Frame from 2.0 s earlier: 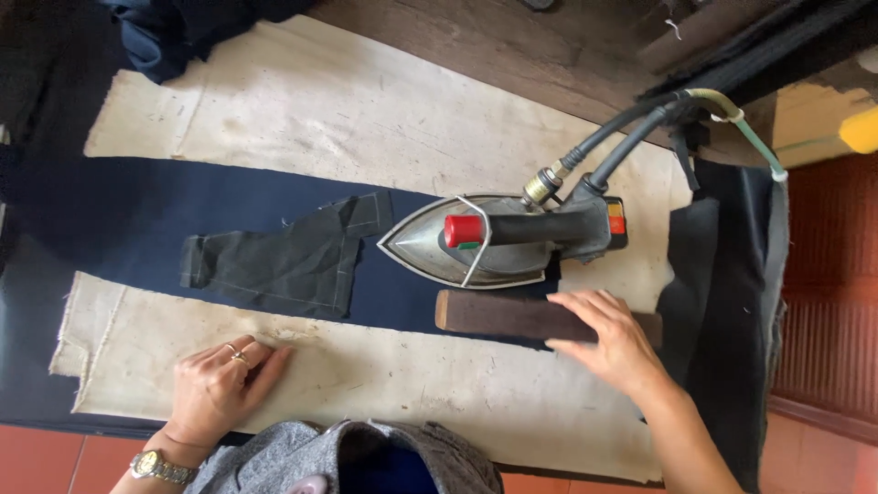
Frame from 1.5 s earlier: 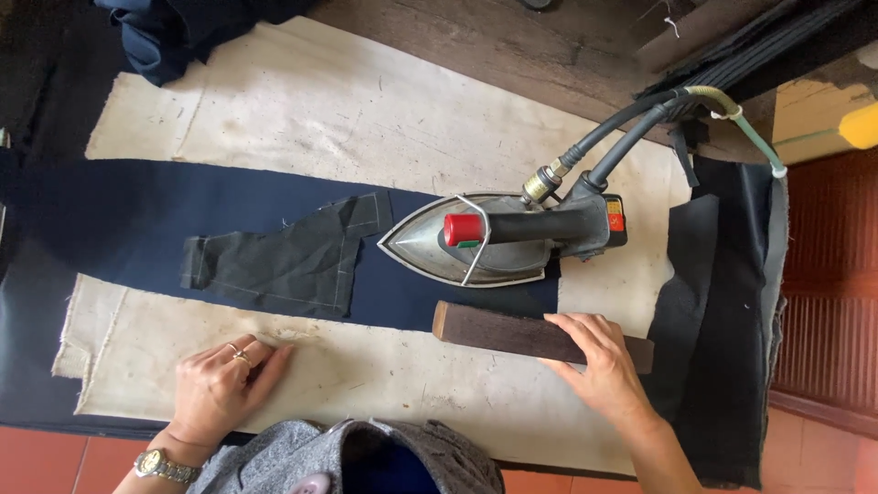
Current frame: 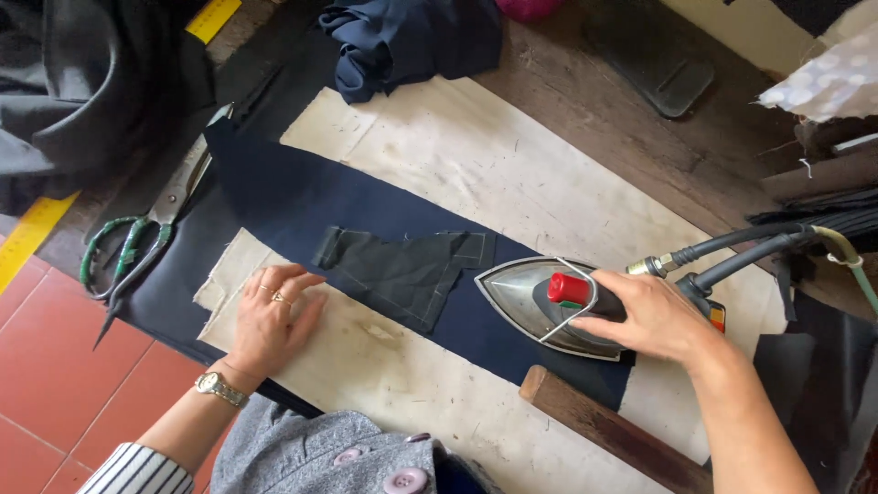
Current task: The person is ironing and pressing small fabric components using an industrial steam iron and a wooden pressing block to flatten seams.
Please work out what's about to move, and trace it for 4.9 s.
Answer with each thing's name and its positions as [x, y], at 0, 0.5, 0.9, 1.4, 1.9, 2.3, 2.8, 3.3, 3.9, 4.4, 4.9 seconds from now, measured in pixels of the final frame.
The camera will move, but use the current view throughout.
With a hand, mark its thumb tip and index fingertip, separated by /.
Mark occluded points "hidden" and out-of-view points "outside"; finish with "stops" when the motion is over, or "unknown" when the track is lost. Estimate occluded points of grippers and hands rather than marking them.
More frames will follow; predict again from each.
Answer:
left hand: [323, 297]/[321, 281] [328, 291]/[332, 264] [329, 292]/[333, 267] [364, 247]/[361, 243] [368, 248]/[367, 248] [396, 235]/[405, 227] [400, 239]/[403, 230] [370, 208]/[373, 202] [119, 179]/[115, 164] [304, 296]/[313, 275] [312, 297]/[320, 271]
right hand: [577, 325]/[606, 302] [591, 323]/[606, 317] [592, 321]/[608, 318] [594, 321]/[611, 318] [591, 321]/[606, 318] [590, 321]/[606, 318] stops

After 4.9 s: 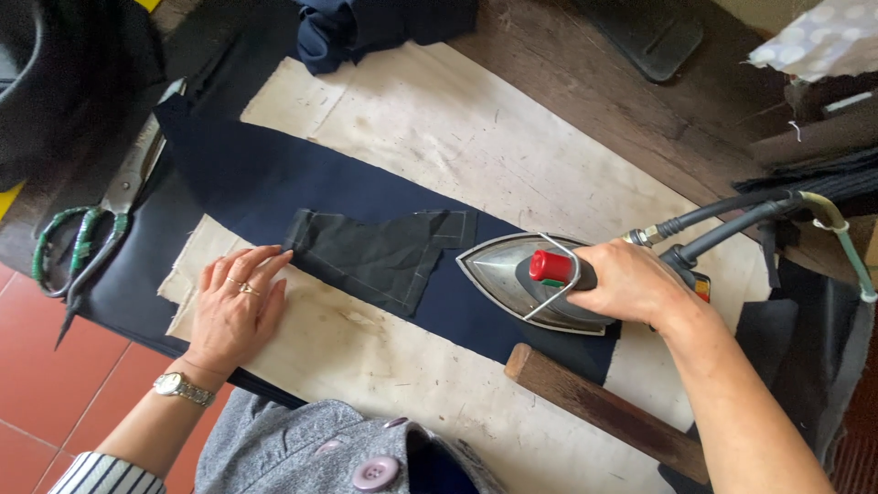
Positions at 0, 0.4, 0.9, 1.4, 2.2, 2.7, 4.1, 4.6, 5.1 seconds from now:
steam iron with red knob: [573, 284] [578, 280] [606, 274] [401, 262] [313, 245] [368, 250] [374, 224] [373, 258] [356, 256]
left hand: [283, 283]/[290, 256] [286, 284]/[292, 256] [281, 281]/[285, 253] [208, 266]/[209, 272] [190, 267]/[204, 281] [170, 279]/[189, 294] [182, 273]/[198, 291] [178, 276]/[196, 292] [170, 277]/[188, 290]
right hand: [566, 297]/[580, 290] [570, 298]/[583, 292] [591, 271]/[595, 266] [350, 256]/[401, 271] [233, 232]/[301, 238] [289, 252]/[355, 240] [300, 215]/[360, 229] [307, 239]/[362, 254] [274, 242]/[337, 262]

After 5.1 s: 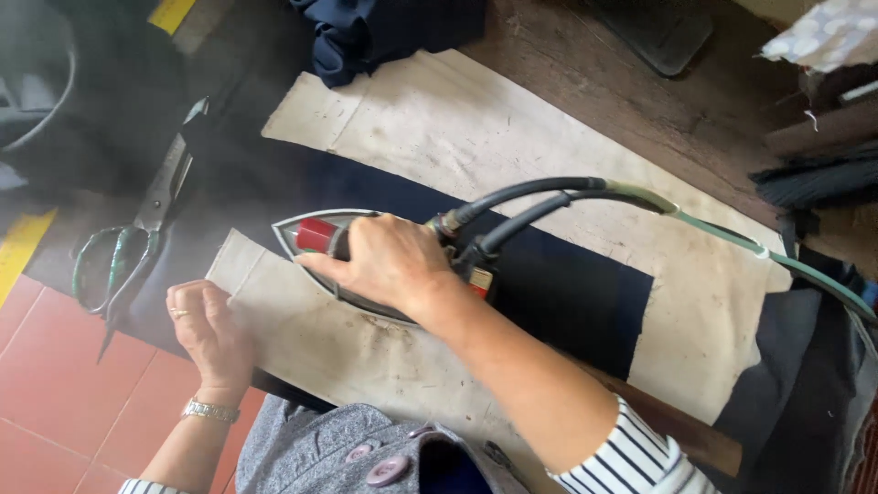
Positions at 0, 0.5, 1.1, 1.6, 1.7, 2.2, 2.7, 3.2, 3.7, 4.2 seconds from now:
wooden pressing block: [656, 416] [655, 412] [619, 341] [589, 325] [589, 324] [607, 293] [586, 278] [600, 256] [600, 271] [620, 278]
left hand: [204, 292]/[220, 304] [243, 272]/[249, 272] [456, 191]/[425, 209] [453, 201]/[416, 232] [450, 200]/[415, 234] stops
right hand: [306, 256]/[365, 272] [560, 387]/[579, 342] [608, 365]/[638, 332] [573, 349]/[592, 304] [577, 346]/[590, 305] [597, 317]/[613, 268] [581, 303]/[591, 260] [588, 280]/[604, 235] [588, 295]/[606, 252] [611, 302]/[636, 265]

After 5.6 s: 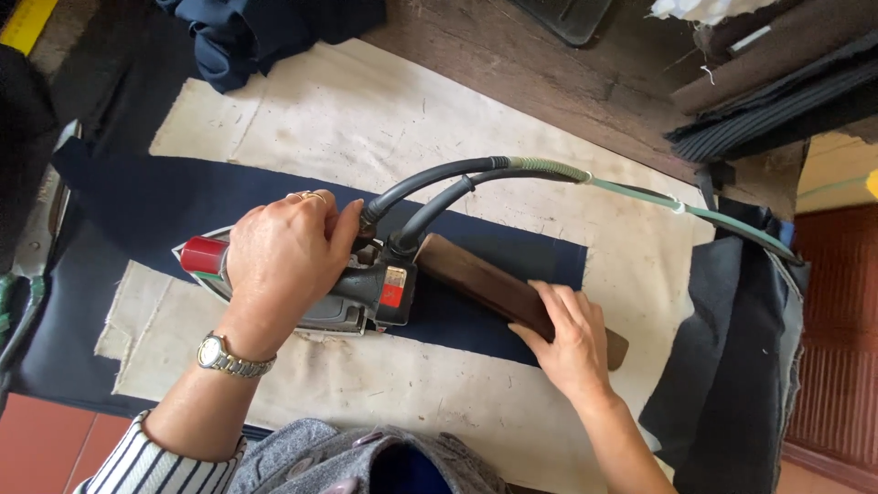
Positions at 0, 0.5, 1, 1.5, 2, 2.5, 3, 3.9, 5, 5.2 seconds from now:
wooden pressing block: [521, 302] [530, 290] [522, 284] [514, 314] [530, 295] [536, 272] [553, 257] [542, 262] [518, 322] [521, 313]
right hand: [516, 327]/[530, 287] [530, 309]/[537, 270] [517, 306]/[531, 266] [506, 333]/[521, 296] [525, 318]/[539, 280] [544, 301]/[555, 260] [551, 281]/[566, 240] [538, 288]/[548, 246] [512, 340]/[531, 303] [522, 334]/[534, 294]

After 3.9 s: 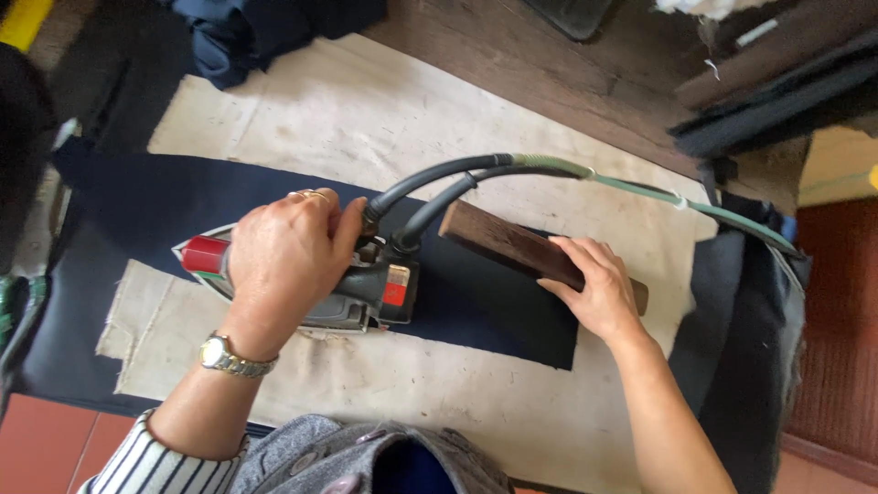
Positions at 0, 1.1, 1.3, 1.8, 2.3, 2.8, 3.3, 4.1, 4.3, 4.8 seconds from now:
steam iron with red knob: [298, 277] [296, 278] [296, 278] [295, 281] [289, 283] [288, 283] [294, 279] [288, 286] [283, 286] [283, 296]
wooden pressing block: [543, 258] [519, 318] [523, 309] [535, 284] [556, 268] [553, 292] [528, 336] [543, 351] [541, 349] [457, 400]
left hand: [364, 209]/[326, 247] [360, 205]/[322, 244] [360, 210]/[326, 249] [358, 211]/[329, 238] [349, 201]/[329, 239] [350, 203]/[323, 241] [353, 202]/[324, 245] [477, 359]/[489, 348] [511, 342]/[515, 329] [464, 402]/[493, 383]
right hand: [540, 284]/[549, 242] [514, 336]/[532, 299] [523, 330]/[535, 290] [519, 299]/[539, 256] [544, 280]/[564, 239] [540, 306]/[555, 265] [518, 355]/[525, 306] [196, 297]/[270, 264] [192, 304]/[269, 273] [206, 304]/[272, 272]

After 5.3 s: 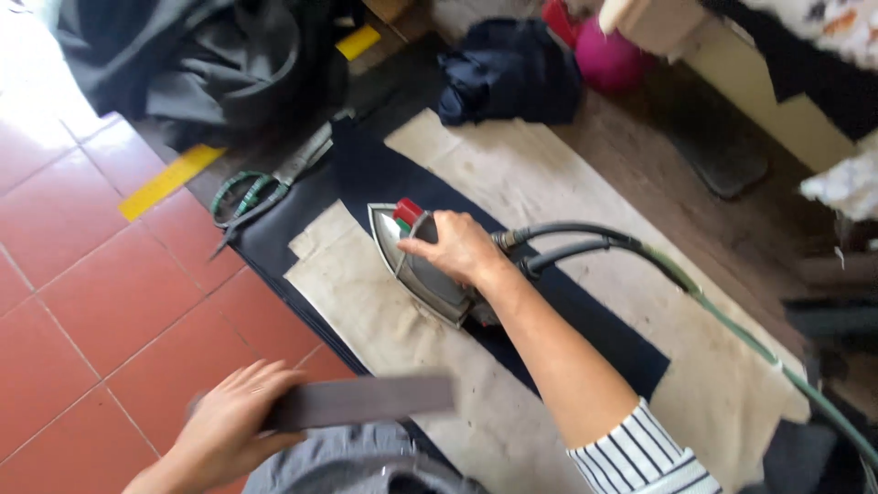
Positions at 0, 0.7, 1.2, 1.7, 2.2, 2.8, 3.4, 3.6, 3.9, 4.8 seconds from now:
steam iron with red knob: [439, 266] [428, 261] [423, 248] [431, 246] [437, 243] [439, 248] [463, 256] [498, 254] [522, 239] [483, 243]
wooden pressing block: [327, 403] [288, 209] [305, 182] [325, 191] [318, 180] [315, 180] [317, 175] [318, 174] [318, 174] [305, 190]
left hand: [311, 437]/[304, 382] [296, 248]/[273, 202] [308, 220]/[289, 167] [329, 230]/[313, 196] [316, 223]/[303, 175] [316, 219]/[293, 172] [318, 217]/[295, 170] [317, 216]/[295, 170] [317, 214]/[295, 168] [313, 218]/[285, 177]
right hand: [398, 245]/[431, 242] [386, 232]/[427, 246] [387, 230]/[421, 241] [392, 229]/[427, 236] [400, 237]/[435, 239] [423, 257]/[439, 250] [441, 274]/[461, 258] [497, 267]/[495, 261] [504, 255]/[525, 242] [466, 243]/[477, 240]

